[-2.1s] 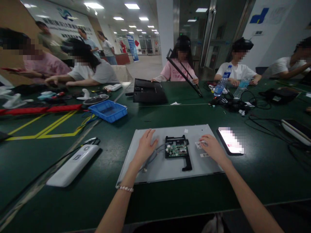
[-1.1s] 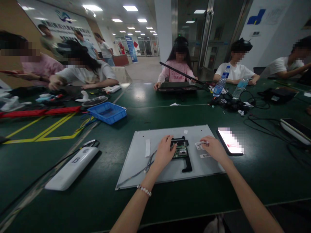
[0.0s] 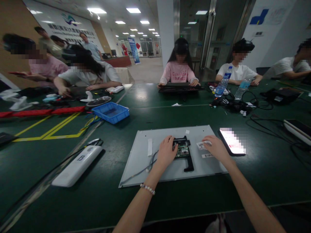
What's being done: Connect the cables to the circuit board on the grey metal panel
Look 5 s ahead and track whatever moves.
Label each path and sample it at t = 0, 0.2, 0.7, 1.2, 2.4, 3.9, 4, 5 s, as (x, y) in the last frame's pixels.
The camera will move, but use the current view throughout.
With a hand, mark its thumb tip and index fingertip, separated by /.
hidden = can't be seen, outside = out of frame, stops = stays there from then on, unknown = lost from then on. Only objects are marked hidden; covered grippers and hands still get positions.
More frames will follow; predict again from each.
small white tape piece: (188, 131) (188, 131) (188, 132) (191, 135) (191, 135) (172, 137) (172, 137) hidden
right hand: (205, 143)/(202, 142) (200, 142)/(197, 138) (189, 133)/(188, 134) (197, 138)/(192, 135) (196, 139)/(193, 136) (178, 138)/(174, 138) (178, 137)/(175, 136) (177, 139)/(175, 141)

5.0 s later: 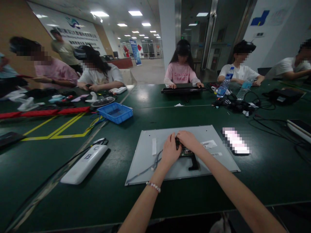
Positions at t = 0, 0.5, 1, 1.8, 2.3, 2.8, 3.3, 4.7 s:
short white tape strip: (207, 143) (207, 143) (207, 143) (207, 143) (205, 143) (197, 149) (195, 148) (199, 150)
left hand: (179, 145)/(176, 133) (179, 145)/(176, 133) (179, 145)/(176, 134) (182, 144)/(178, 134) (188, 148)/(191, 143) (191, 151)/(195, 147) (192, 156)/(197, 153) (181, 144)/(186, 140)
right hand: (181, 138)/(179, 140) (180, 136)/(180, 139) (181, 139)/(178, 140) (207, 139)/(204, 135) (209, 144)/(209, 143) (200, 149)/(198, 148) (198, 150)/(196, 148) (201, 148)/(198, 148)

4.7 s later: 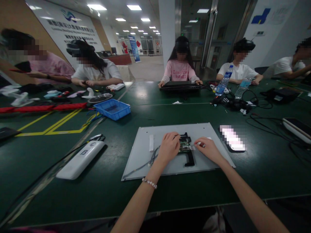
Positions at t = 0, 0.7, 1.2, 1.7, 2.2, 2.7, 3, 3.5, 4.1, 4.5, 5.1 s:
long white tape strip: (151, 143) (152, 143) (152, 144) (150, 141) (158, 151) (154, 150) (153, 150) (151, 150) (156, 155) stops
short white tape strip: (194, 146) (193, 146) (196, 143) (203, 141) stops
left hand: (177, 141)/(182, 137) (149, 139)/(150, 133) (150, 138)/(151, 136) (144, 134)/(145, 133) (151, 143)/(152, 143) (150, 149)/(152, 143) (149, 150)/(152, 146) (148, 151)/(151, 147) (155, 157)/(157, 151) (157, 158)/(157, 149) (161, 160)/(156, 150)
right hand: (197, 145)/(195, 145) (195, 147)/(193, 144) (200, 143)/(199, 144) (207, 140)/(204, 137) (203, 140)/(199, 135) (169, 170)/(162, 157) (161, 161)/(154, 155) (158, 157)/(154, 156) (162, 165)/(159, 164) (159, 198)/(159, 165) (177, 174)/(171, 159)

